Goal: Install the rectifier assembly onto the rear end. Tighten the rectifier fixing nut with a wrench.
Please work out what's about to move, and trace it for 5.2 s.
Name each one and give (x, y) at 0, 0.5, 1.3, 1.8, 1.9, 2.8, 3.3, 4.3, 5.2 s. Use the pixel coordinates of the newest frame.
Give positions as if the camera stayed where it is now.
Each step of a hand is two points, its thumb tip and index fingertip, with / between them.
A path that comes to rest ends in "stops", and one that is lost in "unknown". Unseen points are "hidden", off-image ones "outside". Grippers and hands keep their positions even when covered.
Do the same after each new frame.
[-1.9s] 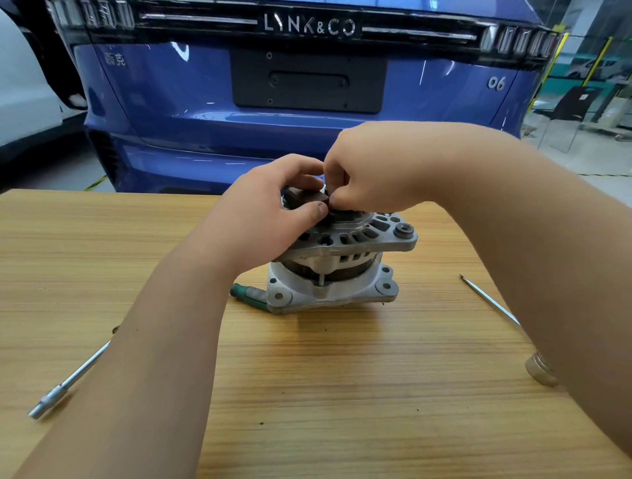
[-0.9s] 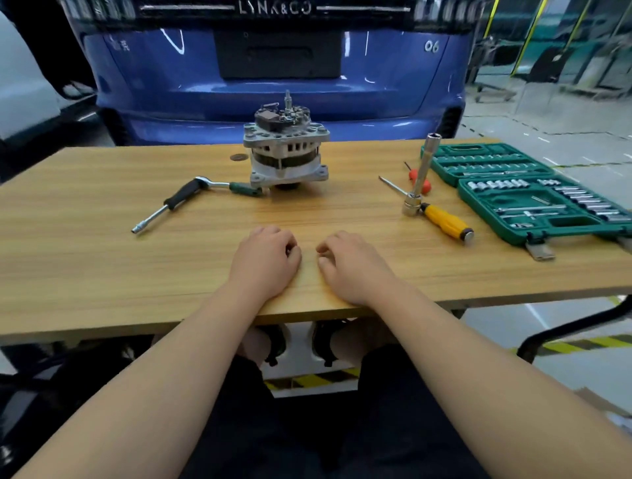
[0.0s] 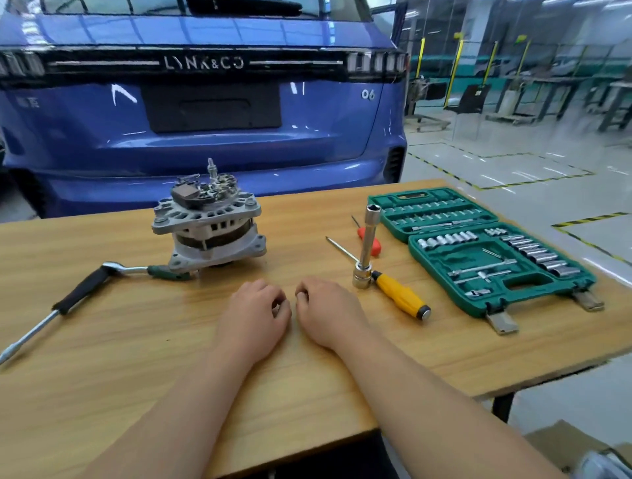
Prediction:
black-handled socket driver: (65, 306) (65, 306) (65, 306) (65, 306) (65, 306) (34, 297) (98, 301) (174, 299) (224, 291)
green-handled ratchet wrench: (150, 271) (150, 271) (150, 271) (150, 271) (150, 271) (123, 257) (216, 280) (262, 316) (262, 316)
small metal socket: hidden hidden hidden (158, 303) (152, 294) (140, 303) stops

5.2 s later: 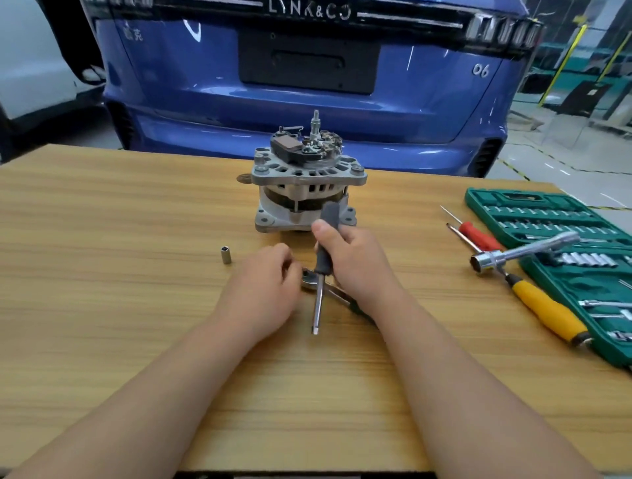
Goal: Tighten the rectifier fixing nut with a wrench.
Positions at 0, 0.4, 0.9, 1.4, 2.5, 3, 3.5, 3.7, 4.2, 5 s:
black-handled socket driver: (324, 263) (322, 259) (253, 235) (267, 231) (319, 60) (315, 58) (318, 67) stops
small stepped chrome socket: hidden hidden (339, 247) hidden (307, 133) (304, 132) hidden hidden hidden hidden
left hand: (299, 259)/(297, 273) (326, 256)/(320, 267) (258, 220)/(269, 237) (274, 224)/(280, 223) (324, 73)/(335, 68) (321, 69)/(329, 54) (327, 106)/(328, 108) (324, 97)/(331, 100) (323, 113)/(322, 118) (317, 110)/(326, 113)
right hand: (310, 224)/(316, 257) (320, 221)/(312, 258) (316, 251)/(324, 255) (333, 222)/(349, 265) (314, 30)/(310, 49) (310, 25)/(308, 41) (297, 41)/(313, 51) (306, 52)/(313, 54) (289, 50)/(311, 57) (303, 61)/(298, 46)

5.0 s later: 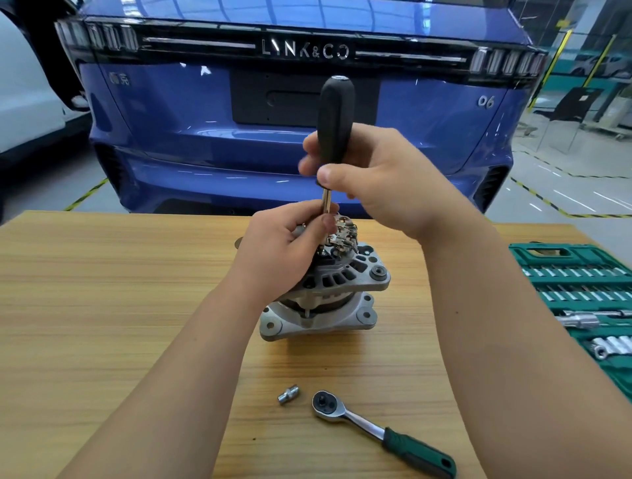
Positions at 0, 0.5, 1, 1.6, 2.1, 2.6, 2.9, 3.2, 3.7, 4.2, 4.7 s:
right hand: (314, 168)/(307, 151) (298, 162)/(334, 162) (316, 175)/(311, 162) (306, 176)/(302, 168) (304, 165)/(332, 160) (314, 164)/(308, 153) (310, 169)/(317, 158) (293, 167)/(324, 167) (323, 173)/(317, 160) (312, 172)/(324, 172) (302, 173)/(321, 170)

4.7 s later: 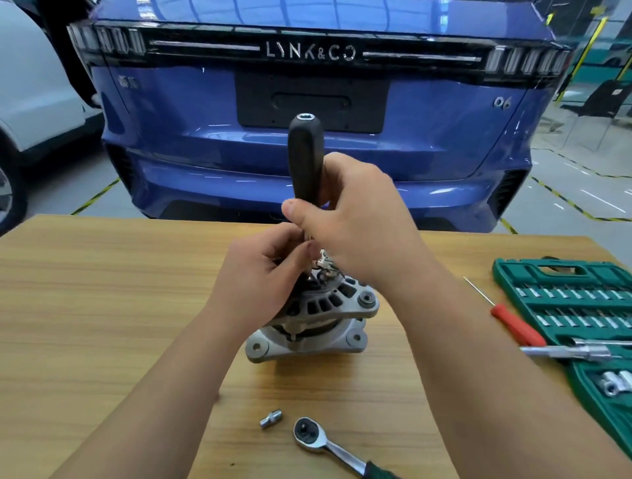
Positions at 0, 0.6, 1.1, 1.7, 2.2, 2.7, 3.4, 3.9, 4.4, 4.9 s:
black-handled socket driver: (307, 202) (270, 193) (289, 194) (297, 194) (309, 193) (306, 199) (318, 196) (299, 201) (278, 200) (292, 204)
green-handled ratchet wrench: (365, 470) (319, 426) (421, 258) (404, 283) (400, 299) (410, 197) (408, 94) (432, 83) (325, 77) (296, 101)
small stepped chrome socket: hidden (301, 274) (292, 272) (299, 268) (305, 271) (302, 274) hidden hidden (283, 268) (293, 275)
left hand: (318, 239)/(320, 246) (308, 182)/(294, 166) (321, 151)/(298, 190) (329, 155)/(306, 193) (348, 159)/(320, 195) (334, 194)/(322, 209) (353, 200)/(333, 207) (335, 195)/(318, 222) (339, 273)/(317, 236) (345, 269)/(306, 230)
right hand: (283, 200)/(302, 197) (300, 425)/(315, 417) (369, 187)/(358, 196) (362, 220)/(353, 221) (359, 240)/(351, 243) (361, 130)/(329, 134) (329, 89)/(303, 124) (271, 97)/(306, 115) (211, 108)/(268, 127) (224, 116)/(283, 132)

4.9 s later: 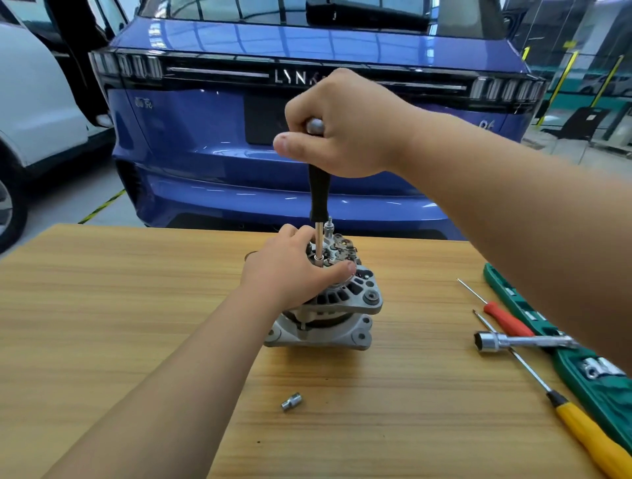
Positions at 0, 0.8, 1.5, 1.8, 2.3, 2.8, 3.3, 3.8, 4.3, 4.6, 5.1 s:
black-handled socket driver: (319, 202) (328, 213) (345, 205) (336, 202) (335, 202) (338, 203) (338, 201) (338, 204) (350, 186) (387, 224) (385, 395)
green-handled ratchet wrench: (331, 120) (346, 111) (456, 132) (393, 119) (366, 123) (421, 136) (434, 134) (424, 139) (451, 120) (501, 271) (482, 417)
small stepped chrome socket: (319, 261) (327, 265) (333, 261) (332, 262) hidden hidden hidden hidden (325, 253) (313, 246) (312, 453)
left hand: (357, 262)/(319, 232) (360, 260)/(316, 235) (362, 258)/(314, 237) (364, 263)/(312, 235) (337, 258)/(338, 259) (339, 256)/(340, 265) (340, 263)/(340, 267) (337, 267)/(336, 267) (357, 345)/(341, 329) (351, 419)/(337, 431) (367, 394)/(353, 431)
right hand: (269, 132)/(313, 145) (274, 158)/(315, 162) (341, 115)/(363, 129) (303, 128)/(343, 125) (312, 151)/(351, 147) (327, 169)/(315, 154) (341, 168)/(316, 149) (321, 165)/(338, 163) (342, 135)/(365, 134) (437, 185)/(434, 206) (413, 351)/(407, 358)

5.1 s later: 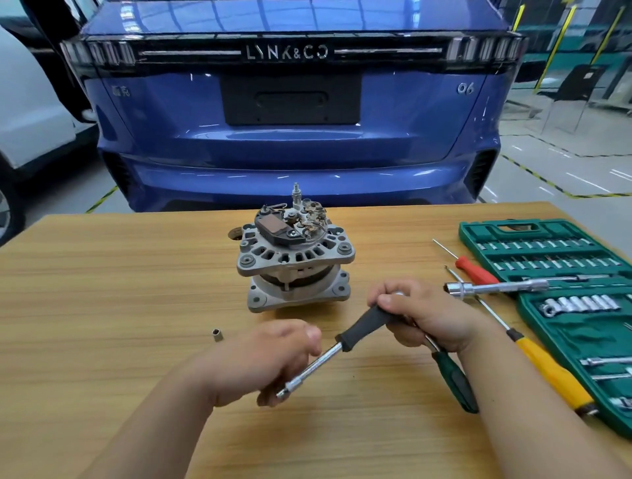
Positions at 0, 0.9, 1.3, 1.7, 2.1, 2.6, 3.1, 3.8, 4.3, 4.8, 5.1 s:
black-handled socket driver: (351, 338) (410, 274) (397, 299) (382, 324) (362, 310) (381, 180) (359, 191) (323, 201) (320, 201) (324, 193) (328, 191)
green-handled ratchet wrench: (434, 349) (479, 334) (485, 336) (478, 341) (459, 327) (484, 182) (444, 159) (467, 141) (422, 113) (383, 98) (392, 99)
short chrome socket: hidden hidden (354, 343) (347, 305) (341, 266) (333, 217) (326, 240) hidden hidden (322, 229) (325, 231)
small stepped chrome socket: (286, 390) hidden hidden (382, 284) stops
left hand: (325, 332)/(313, 363) (389, 318)/(380, 307) (375, 348)/(364, 329) (357, 349)/(343, 334) (321, 326)/(321, 322) (282, 237)/(267, 216) (256, 233)/(258, 213) (334, 214)/(330, 217) (330, 216)/(327, 232) (343, 268)/(330, 228) (330, 257)/(317, 219)
right hand: (374, 298)/(371, 305) (446, 261)/(442, 270) (431, 276)/(433, 286) (408, 288)/(409, 297) (384, 270)/(387, 291) (404, 130)/(419, 148) (361, 140)/(381, 145) (307, 124)/(322, 132) (307, 119)/(317, 131) (280, 136)/(326, 136) (300, 128)/(332, 136)

